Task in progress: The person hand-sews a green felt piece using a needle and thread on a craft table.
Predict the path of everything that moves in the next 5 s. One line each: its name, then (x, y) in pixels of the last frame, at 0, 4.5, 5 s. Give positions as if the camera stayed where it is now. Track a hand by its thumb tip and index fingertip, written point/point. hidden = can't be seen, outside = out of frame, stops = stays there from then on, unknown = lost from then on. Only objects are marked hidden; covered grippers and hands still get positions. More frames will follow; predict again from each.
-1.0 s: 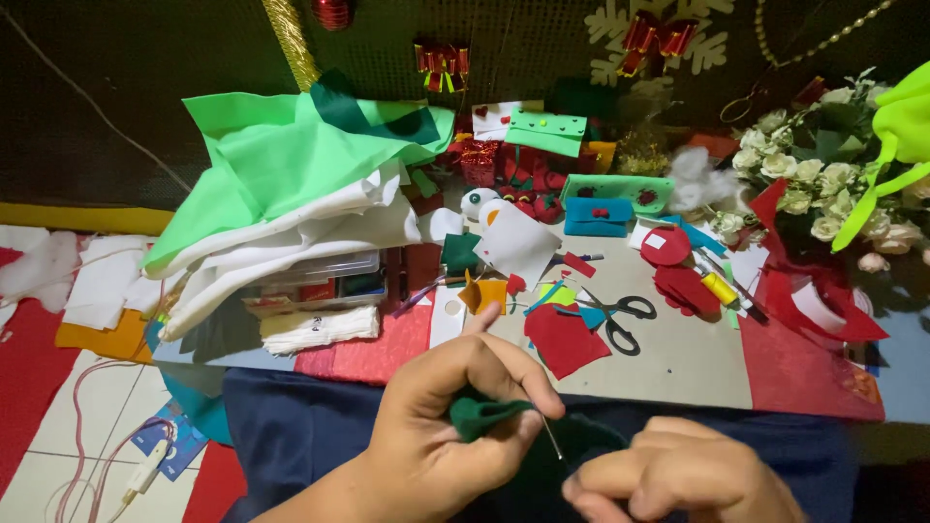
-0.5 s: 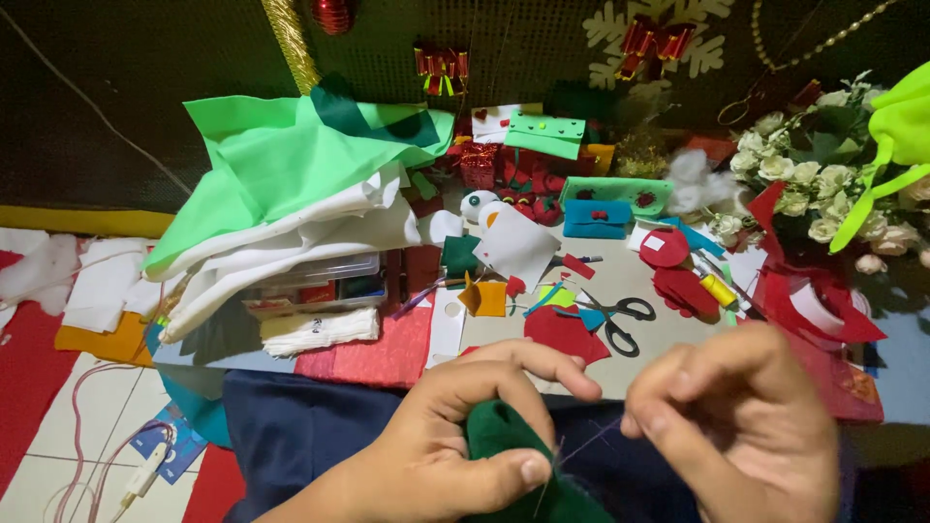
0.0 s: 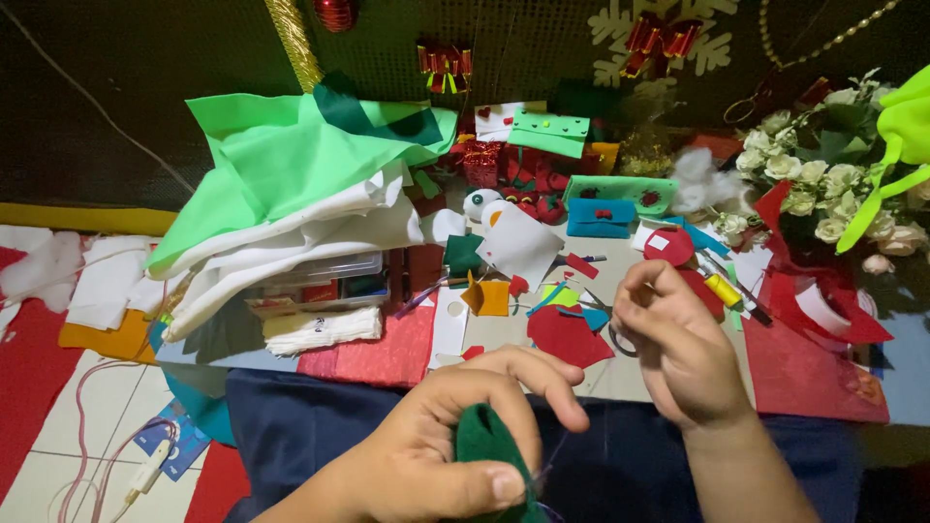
left hand: (514, 490)/(519, 478) (503, 471)/(510, 457) (502, 501)/(511, 485)

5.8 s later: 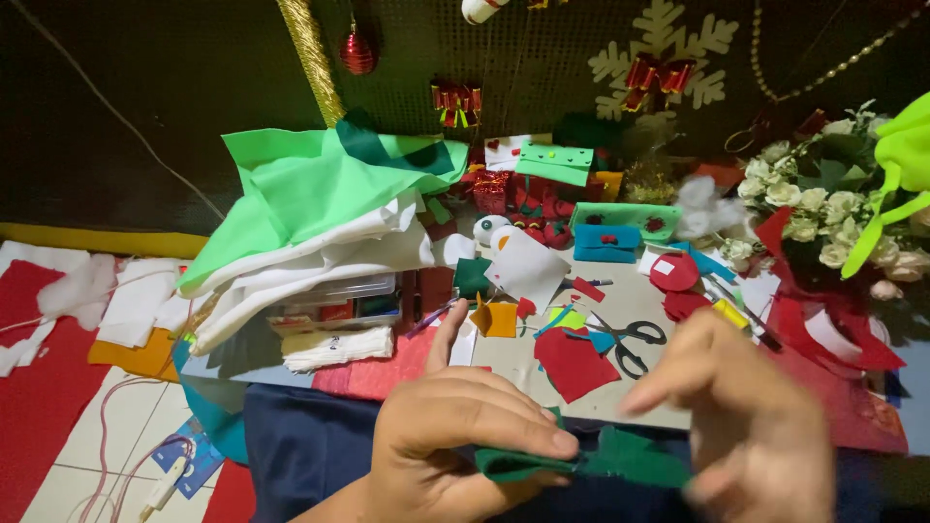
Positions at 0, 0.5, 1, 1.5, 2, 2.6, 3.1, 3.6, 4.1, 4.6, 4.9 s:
dark green folded felt piece: (581, 462) (563, 465) (554, 479) (543, 480) (538, 473) (539, 474) (532, 480) (524, 472) (518, 464) (454, 462) (356, 368)
left hand: (563, 479)/(553, 461) (575, 476)/(549, 462) (562, 494)/(553, 473) (556, 497)/(533, 483) (553, 506)/(549, 485) (557, 509)/(552, 487) (555, 519)/(550, 497) (541, 512)/(555, 496) (535, 496)/(541, 479) (453, 430)/(464, 414) (310, 300)/(326, 301)
right hand: (698, 452)/(637, 404) (610, 508)/(603, 461) (612, 490)/(592, 456) (609, 494)/(607, 476) (597, 489)/(608, 475) (611, 494)/(583, 447) (601, 503)/(607, 487) (579, 500)/(580, 477) (587, 458)/(592, 436) (685, 446)/(682, 435) (699, 357)/(694, 356)

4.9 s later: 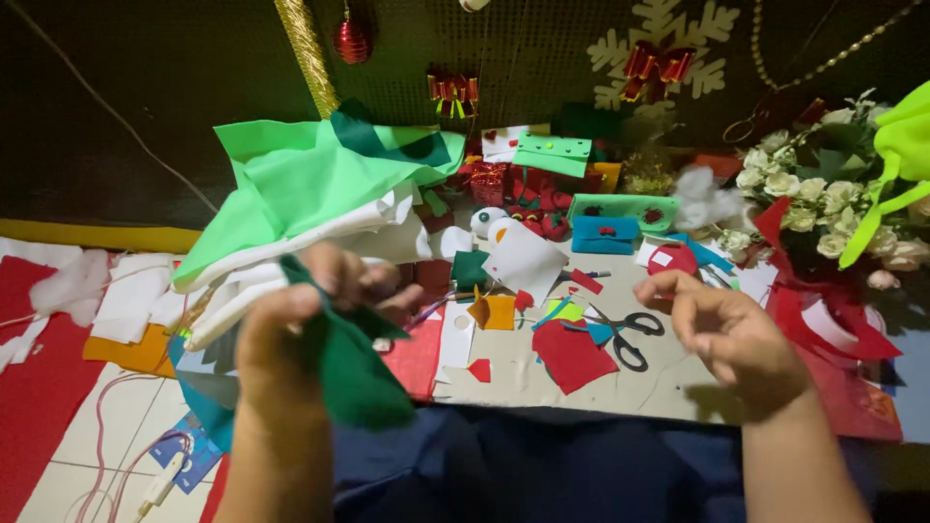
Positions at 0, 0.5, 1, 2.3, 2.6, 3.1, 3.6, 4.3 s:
dark green folded felt piece: (352, 363) (226, 299) (233, 313) (396, 438) (421, 463) (430, 460) (511, 461) (601, 466)
left hand: (305, 295)/(321, 296) (160, 250)/(174, 238) (160, 264)/(183, 260) (377, 423)/(375, 405) (410, 435)/(415, 419) (452, 467)/(437, 424) (522, 464)/(526, 450) (609, 486)/(610, 468)
right hand: (696, 352)/(692, 352) (753, 307)/(742, 305) (794, 278)/(781, 277) unknown

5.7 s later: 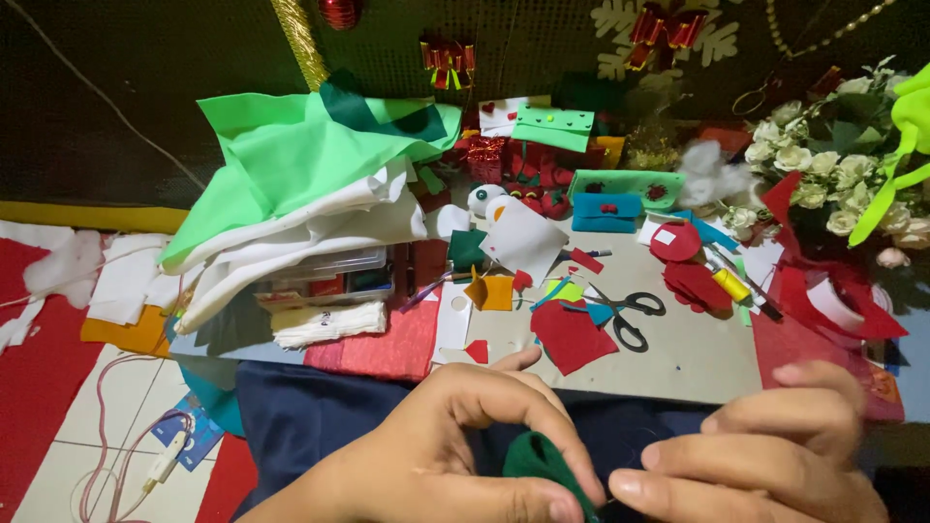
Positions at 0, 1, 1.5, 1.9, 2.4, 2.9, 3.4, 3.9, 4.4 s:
sewing needle with purple thread: (604, 504) (595, 514) (597, 495) (596, 478) hidden hidden hidden hidden hidden
left hand: (564, 516)/(565, 495) (549, 516)/(551, 496) (553, 507)/(557, 491) (561, 497)/(560, 482) (562, 488)/(562, 475) (562, 487)/(558, 471) (566, 499)/(553, 481) (562, 517)/(553, 497) (560, 510)/(546, 486)
right hand: (645, 501)/(622, 491) (632, 492)/(611, 492) (632, 494)/(614, 480) (614, 483)/(611, 466) (602, 487)/(613, 469) (601, 489)/(612, 470) (643, 503)/(617, 482) (643, 505)/(620, 497) (666, 517)/(645, 506)

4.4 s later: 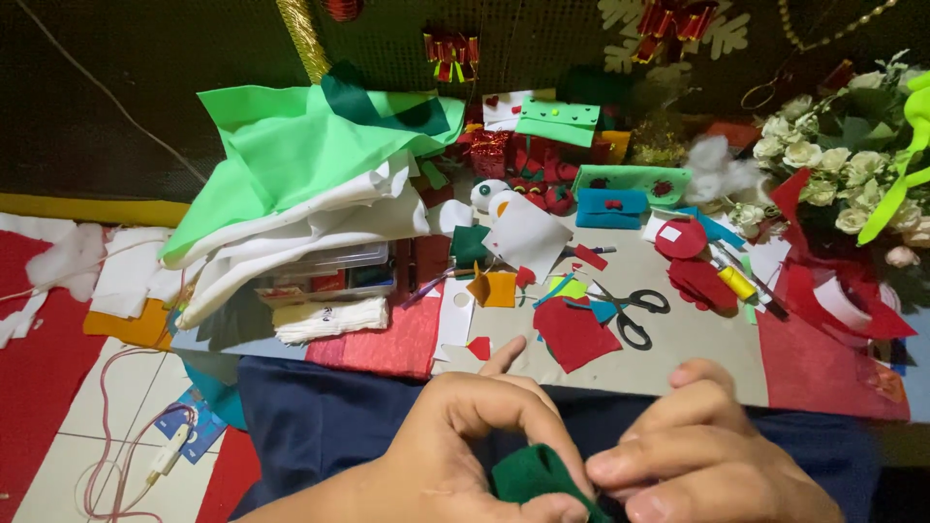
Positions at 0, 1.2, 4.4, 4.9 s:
dark green folded felt piece: (543, 482) (557, 442) (427, 328) (442, 345)
left hand: (564, 511)/(550, 487) (559, 441)/(537, 440) (417, 350)/(389, 342) (429, 366)/(401, 363)
right hand: (672, 519)/(650, 507) (649, 435)/(569, 362) unknown

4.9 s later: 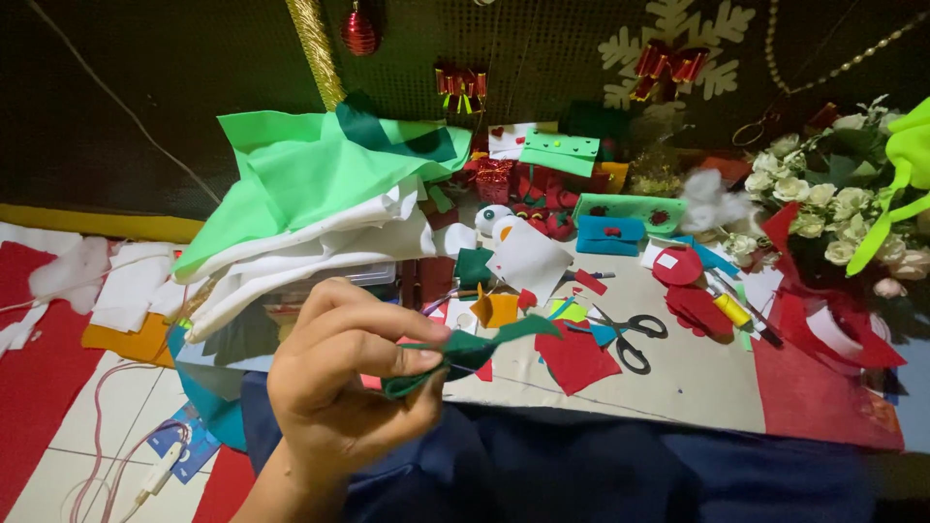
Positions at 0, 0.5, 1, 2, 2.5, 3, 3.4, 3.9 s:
dark green folded felt piece: (462, 353) (528, 390) (573, 424) (563, 460) (555, 461) (551, 463) (523, 417) (520, 380)
left hand: (448, 374)/(425, 369) (507, 411)/(502, 396) (554, 448)/(556, 427) (553, 439)/(544, 416) (542, 422)/(543, 407) (537, 423)/(536, 412) (528, 420)/(522, 406) (517, 402)/(514, 383)

